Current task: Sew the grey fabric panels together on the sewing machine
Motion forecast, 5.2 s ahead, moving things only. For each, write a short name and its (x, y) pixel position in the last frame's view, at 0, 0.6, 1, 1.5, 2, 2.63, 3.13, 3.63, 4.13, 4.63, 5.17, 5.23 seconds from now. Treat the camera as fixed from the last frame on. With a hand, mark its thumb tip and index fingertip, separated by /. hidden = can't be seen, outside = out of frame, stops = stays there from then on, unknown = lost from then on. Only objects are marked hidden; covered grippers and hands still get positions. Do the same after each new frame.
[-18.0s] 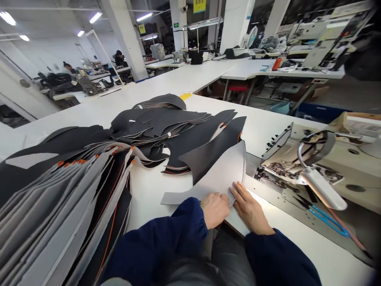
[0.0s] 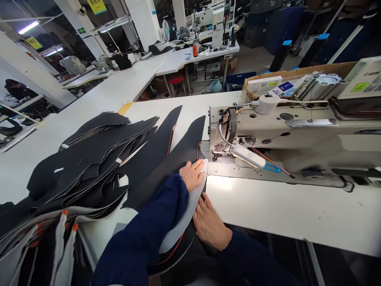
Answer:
light grey curved fabric panel: (189, 207) (199, 201) (200, 206) (199, 187) (200, 169) (200, 162) (200, 160) (200, 154) (199, 146) (199, 142) (198, 139) (197, 139)
black fabric panel with orange piping: (176, 163) (183, 159) (182, 160) (179, 163) (182, 158) (184, 150) (183, 147) (182, 143) (181, 139) (181, 137) stops
left hand: (204, 172)/(205, 163) (213, 168)/(213, 158) (215, 182)/(213, 165) (210, 187)/(210, 172) (213, 189)/(211, 181) (214, 186)/(212, 179) (211, 183)/(212, 177) (211, 176)/(212, 173) (212, 169)/(213, 168) (213, 169)/(213, 171) (210, 165)/(215, 162) (207, 167)/(214, 164)
right hand: (191, 224)/(188, 204) (201, 217)/(198, 201) (202, 218)/(199, 205) (204, 229)/(201, 213) (209, 212)/(204, 200) (209, 207)/(205, 197) (205, 205)/(202, 195) (203, 198)/(201, 189) (201, 195)/(200, 189) (203, 191)/(201, 184) (201, 185)/(199, 184) (202, 186)/(200, 182)

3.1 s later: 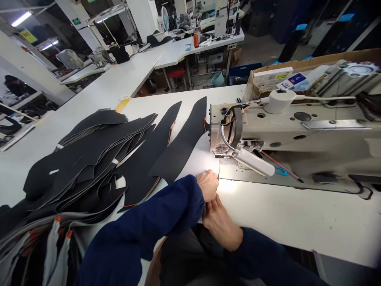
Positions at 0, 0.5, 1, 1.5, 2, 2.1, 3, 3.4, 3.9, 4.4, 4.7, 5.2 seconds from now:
light grey curved fabric panel: (200, 161) (200, 155) (199, 146) (199, 143) (198, 138) (197, 139) (196, 135) (195, 134) (196, 138) stops
black fabric panel with orange piping: (182, 147) (181, 143) (179, 138) (180, 136) (179, 134) (179, 134) (178, 135) stops
left hand: (212, 187)/(213, 180) (212, 179)/(213, 176) (213, 172)/(214, 170) (214, 172)/(214, 173) (210, 167)/(216, 164) (208, 169)/(215, 166) (214, 170)/(215, 168) (211, 176)/(214, 171) (208, 173)/(212, 169) (205, 168)/(212, 166) (208, 171)/(211, 168) (212, 169)/(212, 168)
right hand: (205, 210)/(202, 199) (203, 202)/(201, 192) (201, 198)/(199, 192) (203, 195)/(201, 187) (201, 189)/(199, 187) (202, 190)/(200, 185) (211, 186)/(209, 178) (214, 180)/(213, 172) (219, 182)/(216, 178) (215, 180)/(213, 177) (212, 179)/(212, 172) (216, 175)/(215, 171)

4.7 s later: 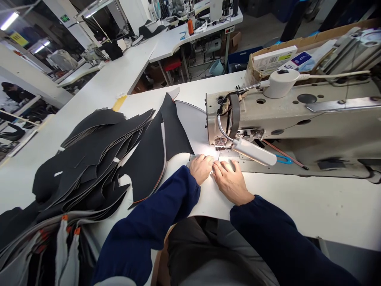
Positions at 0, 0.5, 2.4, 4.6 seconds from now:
black fabric panel with orange piping: (176, 131) (176, 132) (181, 137) hidden
black fabric panel with orange piping: (147, 156) (147, 156) (147, 156) (137, 164)
left hand: (209, 164)/(212, 160) (213, 162)/(214, 161) (214, 166)/(222, 164) (174, 179)/(178, 167)
right hand: (214, 172)/(213, 165) (217, 168)/(216, 163) outside unknown

